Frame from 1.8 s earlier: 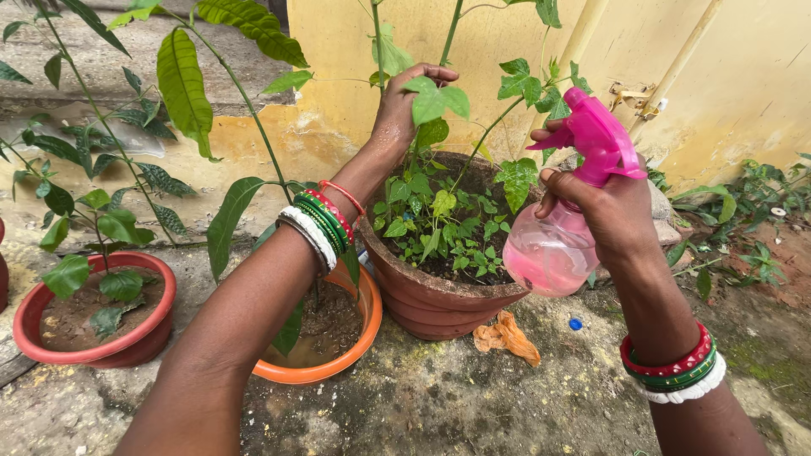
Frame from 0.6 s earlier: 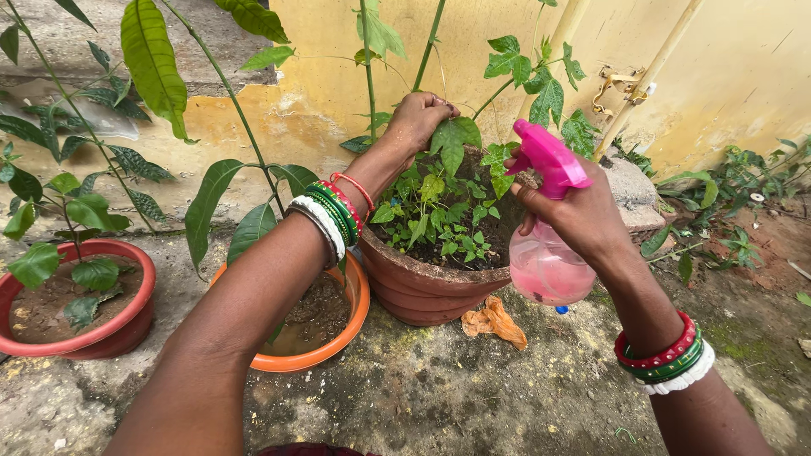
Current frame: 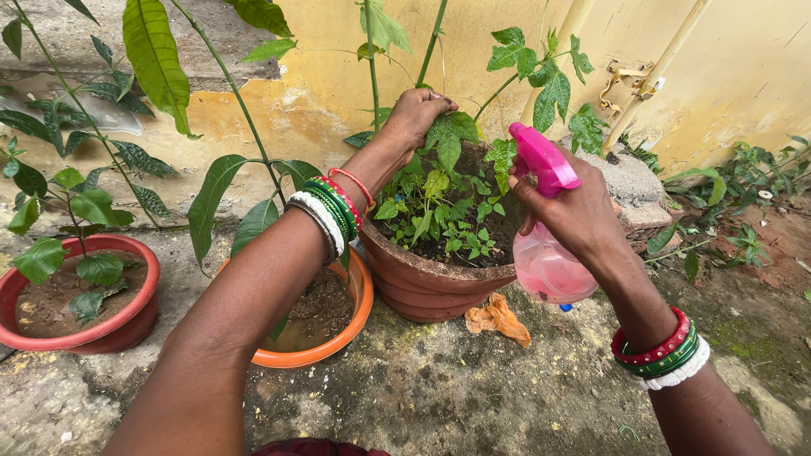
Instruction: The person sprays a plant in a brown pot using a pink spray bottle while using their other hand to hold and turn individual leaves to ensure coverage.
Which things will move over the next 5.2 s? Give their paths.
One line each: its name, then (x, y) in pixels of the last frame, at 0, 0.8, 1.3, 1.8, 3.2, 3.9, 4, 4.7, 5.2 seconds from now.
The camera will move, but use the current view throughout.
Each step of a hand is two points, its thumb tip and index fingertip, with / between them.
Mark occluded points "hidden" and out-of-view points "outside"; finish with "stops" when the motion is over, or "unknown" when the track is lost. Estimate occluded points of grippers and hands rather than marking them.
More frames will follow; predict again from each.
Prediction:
pink spray bottle: (551, 225) (551, 229) (550, 230) (548, 232) (548, 234) (538, 233) (539, 238) stops
left hand: (451, 104)/(450, 109) (456, 104)/(470, 111) (433, 112)/(446, 116) (437, 110)/(456, 118) (440, 106)/(462, 120) (436, 110)/(456, 124) stops
right hand: (512, 182)/(518, 165) (509, 187)/(512, 167) (508, 189)/(512, 170) (503, 184)/(511, 171) (501, 186)/(506, 173) (509, 190)/(495, 176) (499, 185)/(494, 180) (491, 187)/(497, 198) (496, 181)/(503, 188)

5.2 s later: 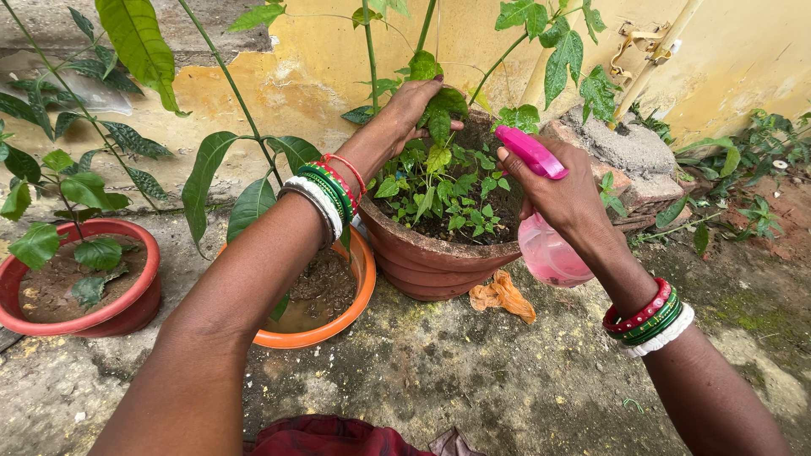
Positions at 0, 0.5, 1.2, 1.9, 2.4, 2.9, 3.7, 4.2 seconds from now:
pink spray bottle: (549, 215) (546, 214) (528, 202) (519, 199) (532, 198) (533, 200) (528, 199) (521, 198)
right hand: (501, 154)/(508, 162) (498, 155)/(501, 157) (481, 143)/(486, 138) (472, 144)/(476, 130) (488, 140)/(495, 142) (488, 142)/(494, 143) (480, 142)/(484, 132) (472, 145)/(476, 137)

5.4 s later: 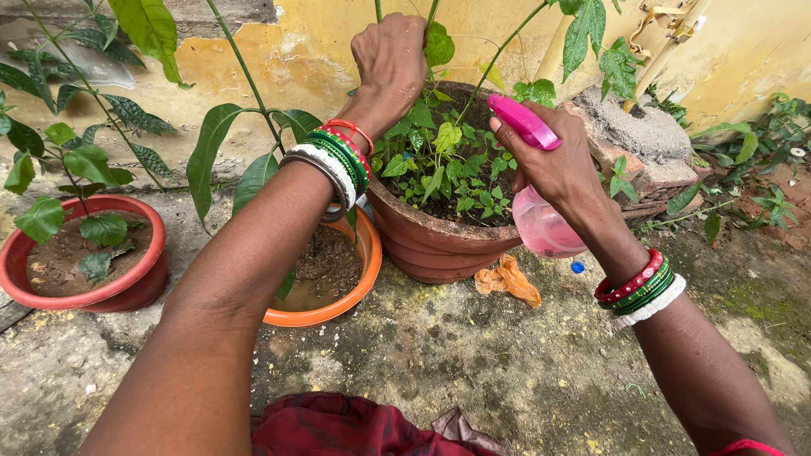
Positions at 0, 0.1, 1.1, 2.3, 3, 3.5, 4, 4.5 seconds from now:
left hand: (412, 42)/(413, 38) (412, 41)/(414, 36) (451, 56)/(460, 62) (447, 56)/(443, 50) (446, 54)/(445, 54) (445, 54)/(458, 62) stops
right hand: (494, 126)/(496, 117) (494, 126)/(496, 117) (499, 114)/(503, 113) (501, 107)/(505, 112) (510, 112)/(512, 114) (489, 120)/(494, 116) (490, 129)/(496, 120) (492, 126)/(501, 128)

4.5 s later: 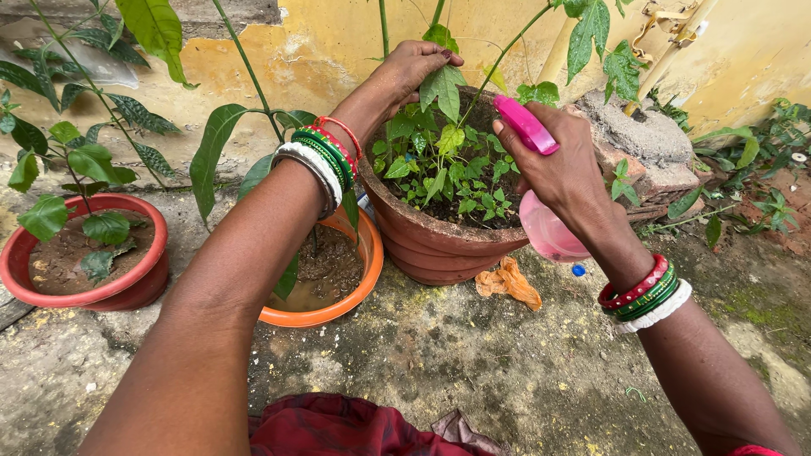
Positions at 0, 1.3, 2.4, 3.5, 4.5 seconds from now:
pink spray bottle: (546, 189) (549, 188) (517, 173) (516, 172) (470, 182)
left hand: (447, 56)/(459, 65) (446, 58)/(458, 67) outside outside/(363, 8) (384, 53)/(409, 64)
right hand: (494, 127)/(503, 129) (506, 126)/(511, 128) (500, 153)/(518, 95) (502, 145)/(515, 104) (429, 154)/(440, 122)

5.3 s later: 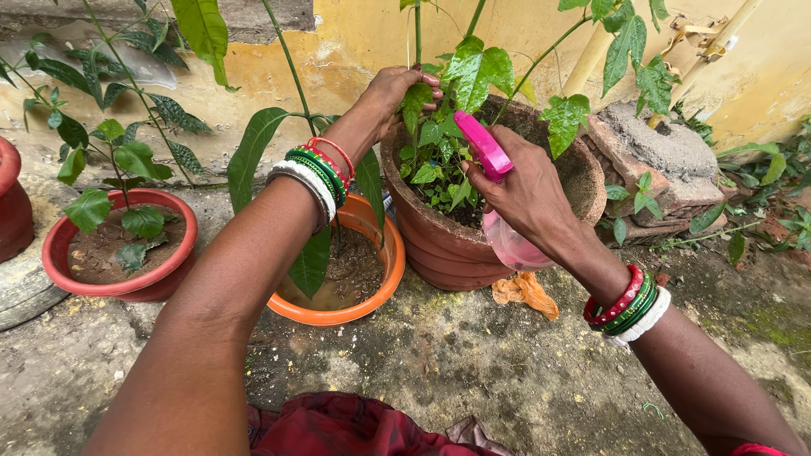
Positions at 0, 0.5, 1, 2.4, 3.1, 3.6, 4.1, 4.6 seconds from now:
pink spray bottle: (507, 200) (514, 202) (516, 205) (510, 202) (509, 200) (512, 201) (519, 201) (523, 213)
left hand: (416, 73)/(435, 86) (404, 67)/(397, 86) (373, 48)/(377, 49) (415, 114)/(429, 90) stops
right hand: (465, 167)/(483, 144) (473, 167)/(493, 158) (472, 170)/(492, 161) (469, 160)/(484, 148) (462, 159)/(482, 145) (468, 161)/(484, 147) (477, 160)/(494, 144) (484, 174)/(491, 162)

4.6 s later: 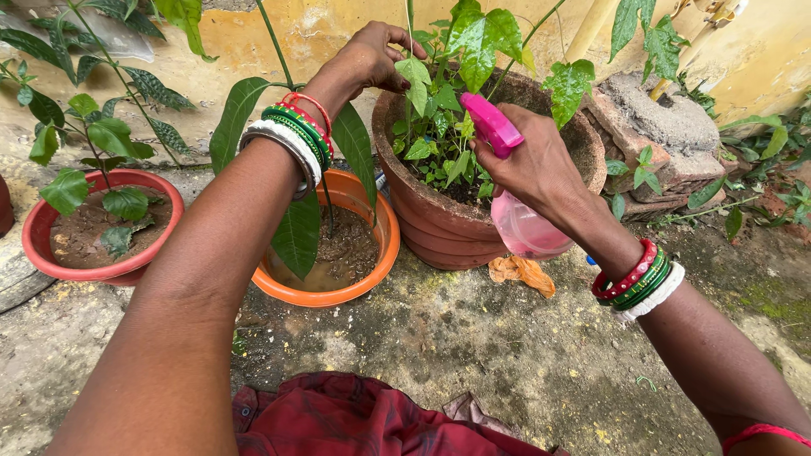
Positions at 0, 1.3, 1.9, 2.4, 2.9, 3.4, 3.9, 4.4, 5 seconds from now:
pink spray bottle: (518, 185) (526, 185) (508, 171) (481, 152) (480, 143) (463, 143) (460, 146) (471, 140) (469, 146)
left hand: (403, 89)/(420, 60) (401, 23)/(414, 47) (415, 54)/(425, 72) (409, 43)/(419, 64) (403, 32)/(414, 55) (397, 11)/(408, 35) (394, 21)/(405, 41) (392, 4)/(406, 30) outside/(399, 3)
right hand: (477, 145)/(484, 132) (487, 149)/(490, 132) (468, 124)/(477, 110) (447, 133)/(450, 69) (445, 120)/(441, 84) (425, 125)/(420, 90) (432, 124)/(427, 98) (439, 114)/(435, 84) (439, 115)/(438, 103)

